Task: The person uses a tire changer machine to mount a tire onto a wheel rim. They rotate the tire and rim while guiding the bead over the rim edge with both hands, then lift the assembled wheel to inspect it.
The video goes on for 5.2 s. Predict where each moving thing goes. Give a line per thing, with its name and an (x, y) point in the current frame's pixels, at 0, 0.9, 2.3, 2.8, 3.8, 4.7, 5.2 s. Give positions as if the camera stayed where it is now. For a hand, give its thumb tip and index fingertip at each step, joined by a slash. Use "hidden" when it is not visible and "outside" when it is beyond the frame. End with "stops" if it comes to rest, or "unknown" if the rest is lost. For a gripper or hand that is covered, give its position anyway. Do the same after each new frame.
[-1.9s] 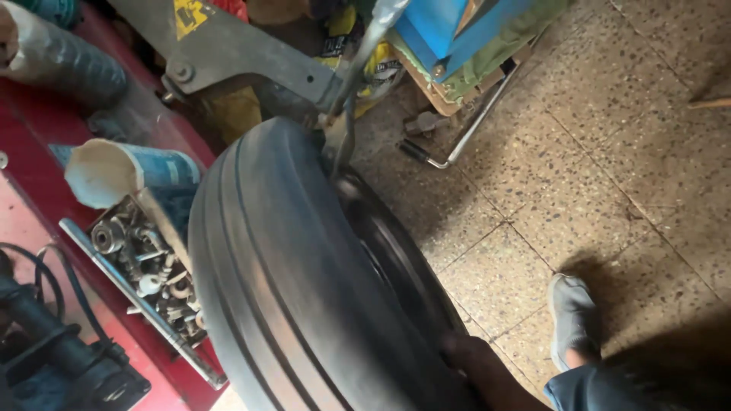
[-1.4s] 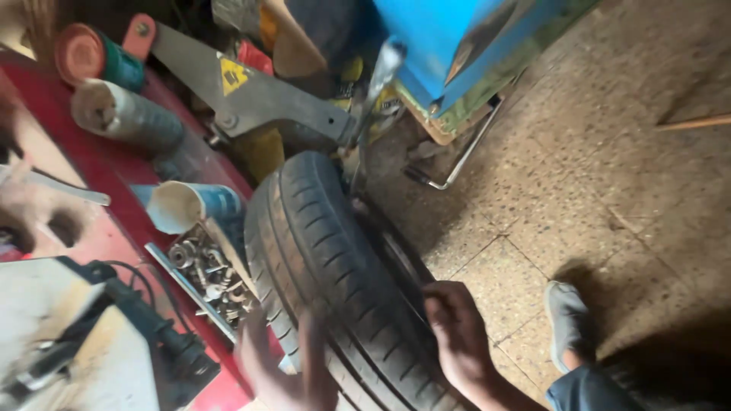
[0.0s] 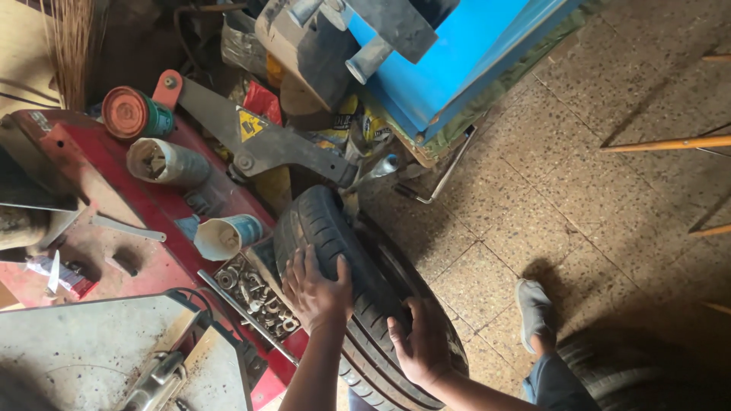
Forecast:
left hand: (341, 258)/(307, 245) (341, 259)/(308, 245) (341, 260)/(306, 247) (339, 261)/(306, 247) (338, 254)/(303, 240) (334, 255)/(300, 243) (302, 311)/(287, 306)
right hand: (391, 320)/(406, 303) (390, 321)/(405, 304) (388, 321)/(405, 298) (387, 322)/(406, 298) (385, 314)/(402, 292) (388, 311)/(403, 292) (424, 291)/(428, 285)

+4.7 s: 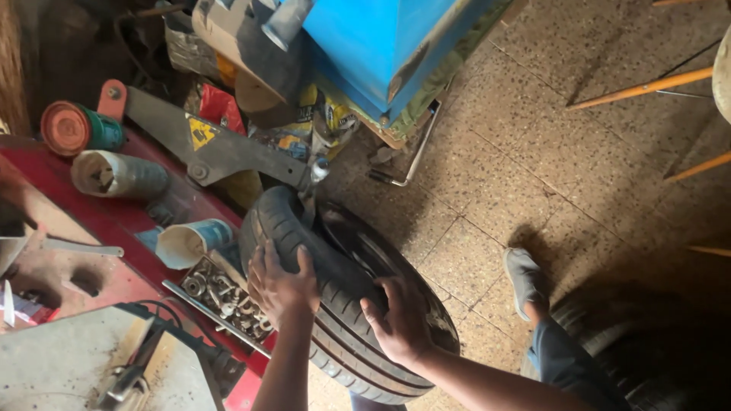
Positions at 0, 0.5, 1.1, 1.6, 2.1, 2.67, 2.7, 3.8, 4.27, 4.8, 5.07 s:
black tire on steel wheel rim: (346, 295) (341, 298) (357, 297) (369, 290) (357, 288) (362, 289) (367, 297) (368, 302) (362, 300) (363, 304) (364, 307)
left hand: (303, 249)/(267, 240) (270, 312)/(255, 309) (386, 396)/(391, 380) (336, 360)/(351, 340) (340, 367)/(354, 350) (306, 285)/(282, 284) (315, 272)/(281, 271) (336, 273)/(304, 260) (329, 274)/(298, 261) stops
right hand: (365, 301)/(379, 280) (405, 277)/(410, 271) (444, 328)/(431, 326) (427, 261)/(414, 291) (447, 306)/(436, 314) (418, 227)/(419, 237) (420, 217)/(422, 217) (323, 120)/(343, 128) (329, 147)/(347, 146) (322, 159)/(340, 163) (319, 167)/(337, 165)

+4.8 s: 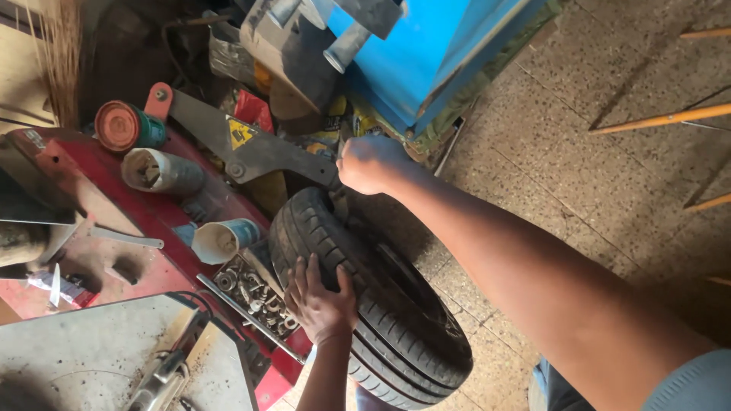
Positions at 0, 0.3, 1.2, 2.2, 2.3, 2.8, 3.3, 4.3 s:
black tire on steel wheel rim: (370, 299) (371, 302) (375, 301) (380, 284) (377, 289) (381, 282) (380, 288) (359, 315)
left hand: (340, 269)/(313, 256) (340, 270)/(314, 257) (343, 271)/(315, 254) (356, 260)/(323, 246) (354, 260)/(322, 245) (354, 260)/(321, 246) (351, 261)/(322, 246) (341, 269)/(311, 255)
right hand: (340, 164)/(356, 169) (338, 171)/(353, 171) (547, 171)/(544, 181) (485, 206)/(490, 203) (447, 243)/(458, 240) (529, 203)/(542, 186) (536, 173)/(544, 166) (387, 330)/(406, 301)

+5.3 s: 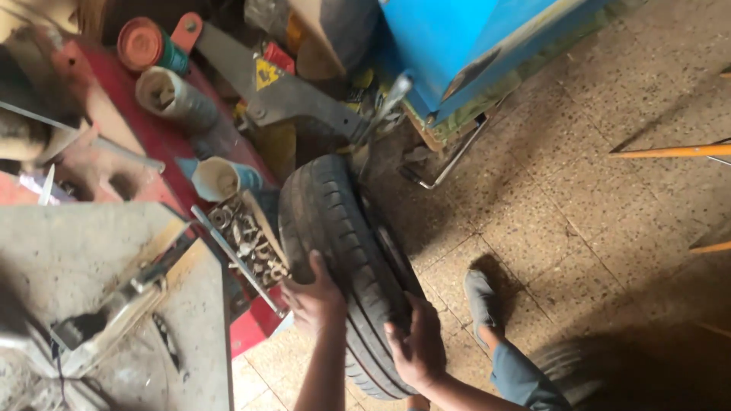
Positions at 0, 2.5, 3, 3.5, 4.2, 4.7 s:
black tire on steel wheel rim: (352, 280) (148, 271) (44, 320) (144, 254) outside outside
right hand: (388, 328)/(411, 298) (128, 294)/(178, 276) (36, 344)/(81, 334) (296, 158)/(321, 161) (185, 377)/(213, 318) outside/(178, 315)

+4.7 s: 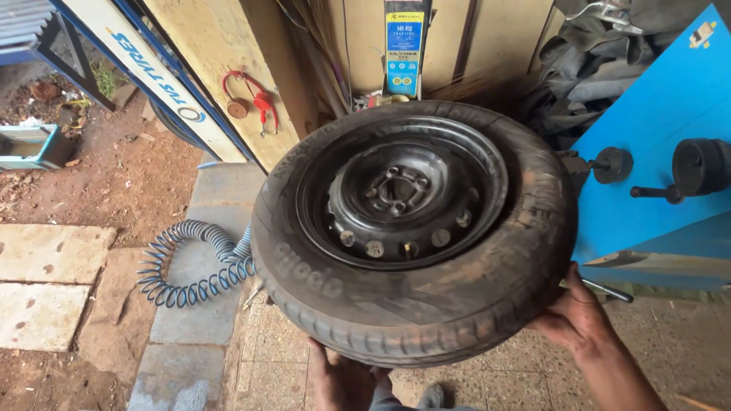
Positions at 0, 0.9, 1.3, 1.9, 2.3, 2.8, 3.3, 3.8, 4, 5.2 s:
black tire on steel wheel rim: (411, 223) (416, 211) (413, 215) (408, 210) (403, 208) (395, 206) (399, 194) stops
left hand: (306, 340)/(351, 314) (331, 329)/(350, 320) (299, 306)/(325, 292) (289, 295)/(309, 286) (283, 285)/(303, 273) (277, 286)/(296, 277) (324, 202)/(292, 185) (330, 213)/(305, 189) stops
right hand: (573, 267)/(525, 257) (569, 265)/(533, 261) (565, 282)/(522, 277) (554, 293)/(498, 292) (537, 297)/(484, 292) (523, 296)/(477, 291) (505, 221)/(530, 202) (487, 214)/(512, 189) (488, 215)/(511, 189) (489, 220)/(513, 195)

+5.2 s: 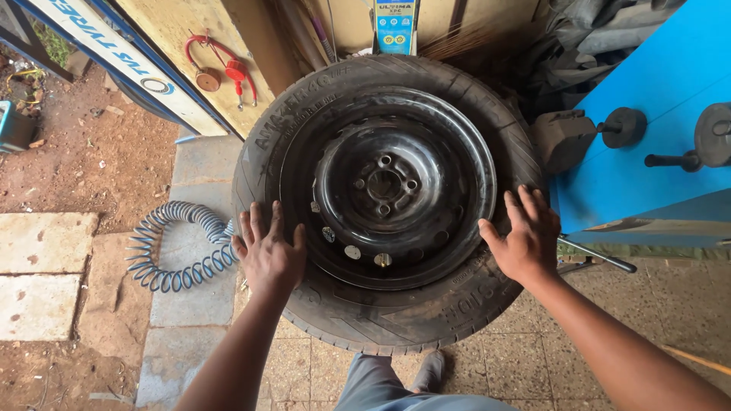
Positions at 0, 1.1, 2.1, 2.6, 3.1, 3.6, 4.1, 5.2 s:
black tire on steel wheel rim: (386, 200) (380, 202) (369, 201) (370, 199) (384, 196) (379, 204) (395, 187) (380, 188)
left hand: (300, 226)/(273, 200) (540, 318)/(522, 247) (535, 274)/(515, 211) (516, 287)/(504, 222) (512, 315)/(503, 269) (497, 330)/(502, 294) (480, 327)/(469, 300) (468, 328)/(465, 317)
right hand: (482, 224)/(509, 194) (535, 210)/(537, 188) (503, 213)/(498, 189) (484, 232)/(478, 205) (488, 256)/(479, 236) (481, 272)/(469, 246) (459, 285)/(449, 262) (445, 287)/(438, 260)

